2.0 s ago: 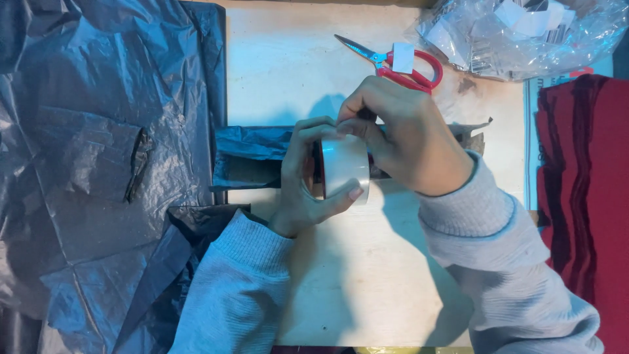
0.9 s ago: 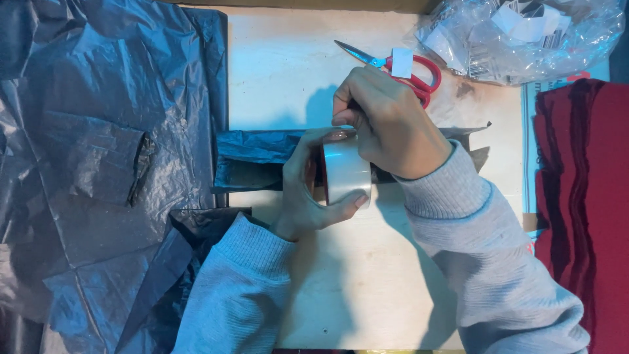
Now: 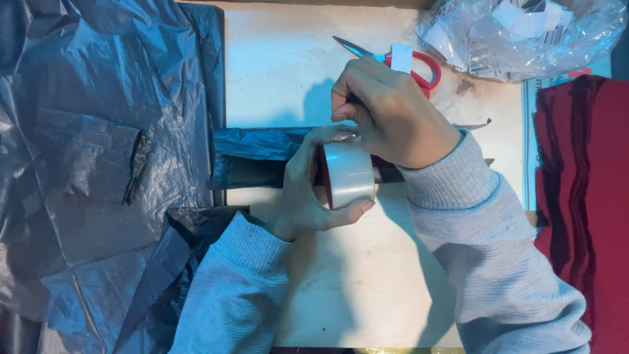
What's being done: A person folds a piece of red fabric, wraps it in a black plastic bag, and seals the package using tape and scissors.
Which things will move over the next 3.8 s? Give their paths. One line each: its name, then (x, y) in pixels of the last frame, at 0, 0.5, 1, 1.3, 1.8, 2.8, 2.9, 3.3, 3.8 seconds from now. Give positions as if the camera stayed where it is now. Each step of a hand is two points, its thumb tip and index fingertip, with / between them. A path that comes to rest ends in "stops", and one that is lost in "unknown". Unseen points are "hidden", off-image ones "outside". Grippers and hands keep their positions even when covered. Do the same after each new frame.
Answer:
red-handled scissors: (388, 61) (388, 61) (388, 61) (391, 73) (412, 80) (408, 145) (405, 144) (409, 143) (418, 111)
strip of clear tape: hidden hidden hidden hidden hidden (342, 128) (341, 128) (342, 127) (324, 100)
left hand: (371, 204)/(346, 135) (370, 211)/(333, 130) (369, 211)/(344, 130) (368, 209)/(344, 128) (366, 207)/(343, 126) (366, 209)/(342, 127) (366, 209)/(342, 128) (366, 211)/(341, 127) (366, 210)/(320, 116)
right hand: (339, 99)/(345, 111) (335, 110)/(344, 109) (414, 75)/(411, 57) (398, 96)/(410, 39) (403, 116)/(391, 54) (406, 181)/(385, 143) (404, 179)/(383, 145) (415, 172)/(390, 140) (409, 147)/(407, 105)

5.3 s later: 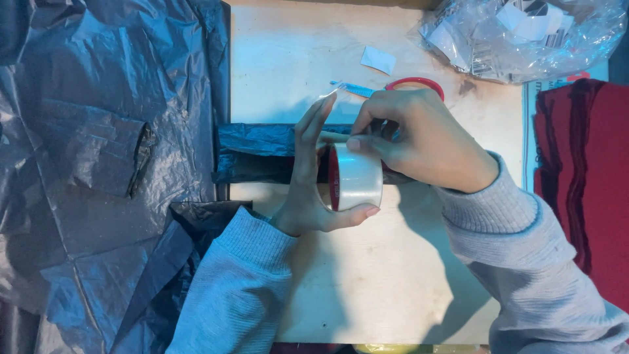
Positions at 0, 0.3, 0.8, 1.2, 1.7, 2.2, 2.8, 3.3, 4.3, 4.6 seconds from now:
strip of clear tape: (328, 92) (329, 92) (330, 92) (330, 92) (332, 91) (333, 92) (339, 92) (339, 92) (342, 93) (345, 97)
right hand: (346, 146)/(356, 144) (347, 138)/(355, 142) (364, 147)/(369, 147) (365, 138)/(366, 144) (369, 137)/(371, 139) (374, 141)/(374, 144) (378, 138)/(372, 144) (371, 146)/(373, 145) stops

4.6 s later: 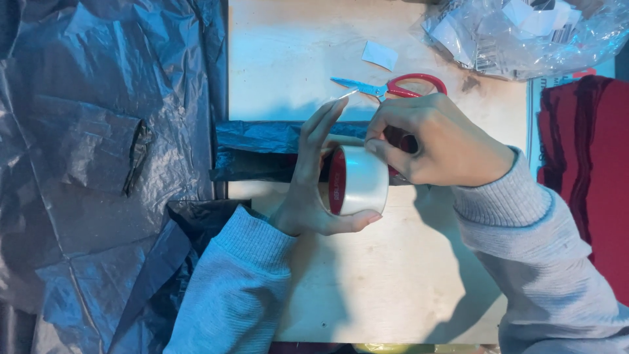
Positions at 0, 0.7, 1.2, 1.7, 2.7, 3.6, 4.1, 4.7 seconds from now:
roll of clear tape: (358, 180) (358, 180) (361, 183) (364, 191) (368, 196) (358, 24) (360, 38) (360, 38)
black plastic wrapping piece: (285, 149) (285, 149) (285, 149) (285, 149) (285, 149) (285, 149) (336, 142) (349, 144)
folded red fabric: (392, 163) (392, 163) (392, 163) (392, 163) (392, 163) (392, 163) (392, 163) (344, 168)
strip of clear tape: (345, 94) (340, 96) (344, 105) (352, 122) (359, 128) (277, 110) (344, 173) (331, 129)
left hand: (379, 215)/(338, 106) (378, 214)/(337, 106) (383, 221)/(342, 118) (385, 224)/(341, 137) (395, 230)/(353, 152) (321, 151)/(283, 120) (332, 212)/(352, 177) (330, 178)/(338, 149)
right hand: (368, 145)/(374, 145) (360, 145)/(370, 143) (361, 140)/(368, 142) (355, 143)/(369, 143) (365, 152)/(380, 148) (373, 54)/outside (355, 151)/(353, 129) (351, 189)/(355, 163)

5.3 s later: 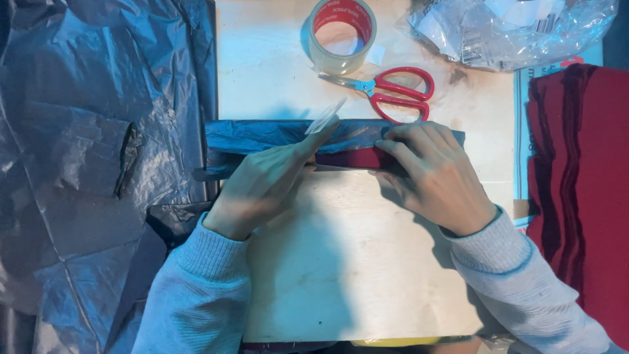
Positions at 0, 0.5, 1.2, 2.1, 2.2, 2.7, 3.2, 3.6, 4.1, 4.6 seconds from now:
roll of clear tape: (341, 34) (341, 34) (341, 34) (341, 34) (341, 34) (356, 28) (367, 29) stops
black plastic wrapping piece: (339, 141) (318, 156) (330, 164) (327, 178) (328, 178) (327, 179) (325, 178) (327, 171) (338, 172) (348, 180)
folded red fabric: (349, 158) (356, 176) (335, 208) (311, 192) (311, 192) (309, 195) (308, 194) (314, 191) (318, 168) (326, 167)
strip of clear tape: (326, 117) (322, 130) (306, 97) (275, 94) (276, 92) (276, 96) (270, 94) (267, 95) (265, 98) (274, 98)
left hand: (311, 162)/(327, 127) (277, 171)/(326, 140) (317, 146)/(306, 105) (313, 149)/(282, 98) (318, 149)/(283, 98) (312, 149)/(284, 100) (313, 145)/(278, 101) (311, 145)/(273, 100) (304, 170)/(274, 102) (314, 167)/(284, 100)
right hand: (372, 174)/(380, 143) (369, 200)/(379, 177) (338, 194)/(340, 165) (329, 171)/(322, 156) (334, 152)/(329, 147) (385, 47)/(375, 36) (325, 160)/(333, 155) (325, 176)/(324, 157) (346, 190)/(345, 151) (344, 181)/(336, 161)

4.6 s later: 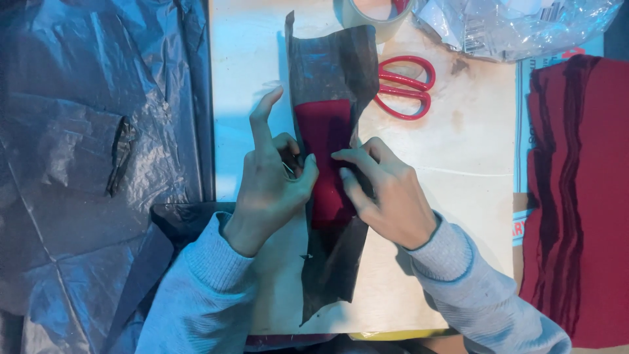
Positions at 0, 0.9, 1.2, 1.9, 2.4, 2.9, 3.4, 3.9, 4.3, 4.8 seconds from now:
black plastic wrapping piece: (349, 175) (322, 169) (323, 167) (326, 169) stops
folded red fabric: (327, 162) (335, 163) (337, 162) (339, 173) (339, 174) (327, 115) (327, 110) hidden hidden hidden
strip of clear tape: (272, 89) (302, 94) (303, 99) (316, 112) (315, 113) (314, 113) (313, 111) (323, 117) (292, 95) (297, 100)
left hand: (314, 162)/(283, 92) (323, 172)/(304, 100) (333, 177)/(307, 108) (344, 219)/(318, 123) (343, 222)/(316, 123) (343, 221)/(317, 125) (332, 235)/(317, 122) (338, 240)/(321, 127) (325, 165)/(300, 110) (322, 152)/(309, 113)
right hand: (345, 176)/(337, 155) (347, 170)/(338, 145) (343, 175)/(357, 136) (352, 186)/(357, 157) (352, 185)/(353, 163) (337, 207)/(334, 184) (331, 219)/(331, 185) (334, 213)/(339, 194) (334, 214)/(331, 196) (332, 210)/(332, 176)

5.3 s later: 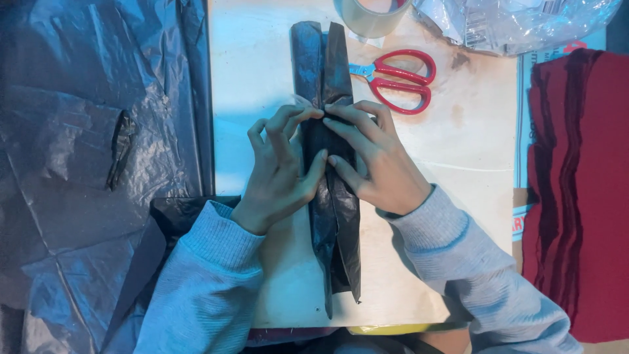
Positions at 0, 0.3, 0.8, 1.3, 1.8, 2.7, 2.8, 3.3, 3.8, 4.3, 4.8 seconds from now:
strip of clear tape: (301, 102) (304, 108) (304, 111) (309, 110) (318, 118) (336, 164) (332, 173) (339, 193) (347, 189) (342, 194) (341, 182)
left hand: (320, 155)/(316, 124) (330, 205)/(297, 117) (334, 208)/(313, 122) (330, 209)/(314, 117) (333, 208)/(316, 124) (332, 209)/(314, 122) (331, 209)/(315, 121) (328, 210)/(310, 131) (336, 190)/(318, 140) (330, 200)/(334, 137) (343, 191)/(333, 136)
right hand: (331, 157)/(325, 121) (326, 188)/(324, 123) (319, 191)/(327, 121) (316, 195)/(324, 126) (326, 89)/(318, 144) (341, 153)/(350, 154) (340, 162)/(349, 162) (351, 187)/(351, 182) (364, 191)/(364, 184) (357, 191)/(360, 181) (360, 171)/(361, 169)

